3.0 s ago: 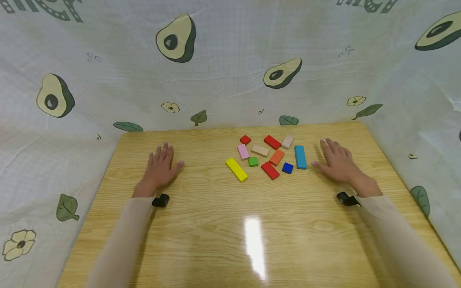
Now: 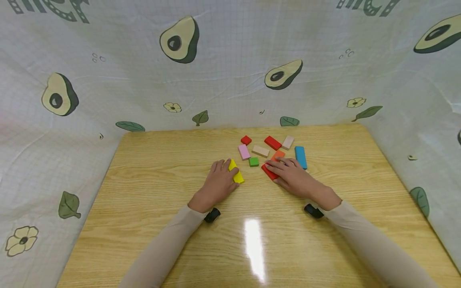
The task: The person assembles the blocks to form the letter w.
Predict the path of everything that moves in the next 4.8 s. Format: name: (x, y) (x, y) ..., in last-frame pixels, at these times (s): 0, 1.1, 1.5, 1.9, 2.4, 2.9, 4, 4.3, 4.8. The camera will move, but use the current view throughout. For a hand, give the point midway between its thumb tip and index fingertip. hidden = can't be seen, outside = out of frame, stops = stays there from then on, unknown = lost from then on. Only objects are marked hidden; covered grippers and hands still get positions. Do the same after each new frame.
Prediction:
long yellow block: (236, 171) (229, 174) (218, 173) (200, 176) (188, 181) (190, 180) (194, 181) stops
red rectangular block: (270, 171) (270, 172) (269, 172) (269, 172) (270, 172) (269, 172) (260, 174) (249, 171) (226, 166)
left hand: (240, 179) (234, 180) (222, 179) (204, 182) (191, 187) (192, 187) (195, 184) stops
right hand: (273, 175) (272, 176) (272, 176) (272, 175) (272, 175) (272, 176) (262, 177) (250, 174) (227, 169)

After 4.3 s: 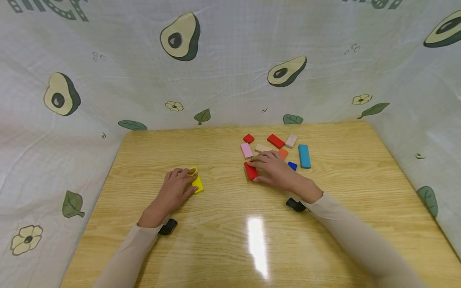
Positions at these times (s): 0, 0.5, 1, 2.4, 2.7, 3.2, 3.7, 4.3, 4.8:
red rectangular block: (251, 170) (229, 165) (214, 161) (194, 157) (192, 157) (191, 159) stops
right hand: (253, 174) (229, 168) (213, 163) (192, 158) (190, 159) (190, 160) (188, 161) (200, 160) (229, 161)

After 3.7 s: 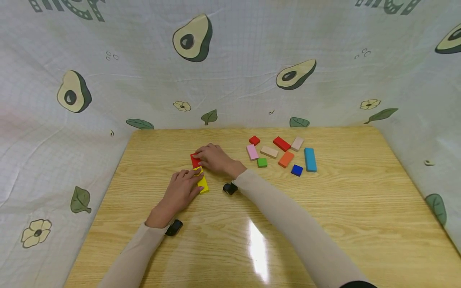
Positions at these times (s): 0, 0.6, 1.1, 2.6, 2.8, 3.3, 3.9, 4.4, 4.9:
green square block: (261, 162) (261, 162) hidden (262, 163) (263, 163) (257, 169) (237, 182) (224, 189) (218, 192)
left hand: (203, 184) (203, 183) (198, 176) stops
right hand: (195, 161) (207, 160) (235, 162) (265, 165) (264, 166) (259, 171) (238, 184) (226, 191) (219, 195)

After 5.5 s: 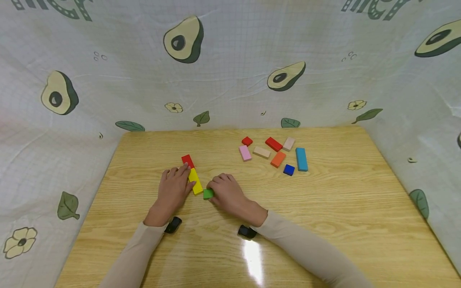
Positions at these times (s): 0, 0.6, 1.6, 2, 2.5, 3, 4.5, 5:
pink rectangular block: (245, 153) (245, 153) (245, 153) (245, 153) (245, 154) (244, 157) (220, 179) (218, 180)
right hand: (210, 196) (223, 183) (253, 156) (249, 154) (246, 155) (245, 159) (219, 182) (217, 183)

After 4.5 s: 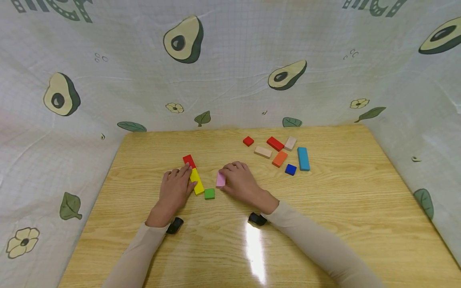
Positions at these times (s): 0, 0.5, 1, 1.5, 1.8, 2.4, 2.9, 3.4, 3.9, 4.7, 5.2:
natural wood rectangular block: (264, 151) (264, 151) (264, 151) (264, 151) (262, 151) (260, 151) (257, 158) (256, 159) (246, 161) (231, 162) (226, 162)
right hand: (220, 182) (218, 183) (221, 181) (244, 166) (257, 160) (263, 158) (260, 160) (258, 159) (248, 162) (231, 163) (227, 162)

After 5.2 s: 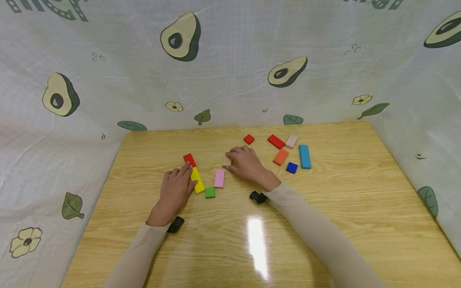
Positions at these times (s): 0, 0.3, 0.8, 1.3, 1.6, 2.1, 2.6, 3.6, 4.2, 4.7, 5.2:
right hand: (227, 161) (225, 160) (223, 160) (221, 162) (221, 162) (230, 160) (250, 158) (259, 155) (253, 148) (249, 143) (248, 140)

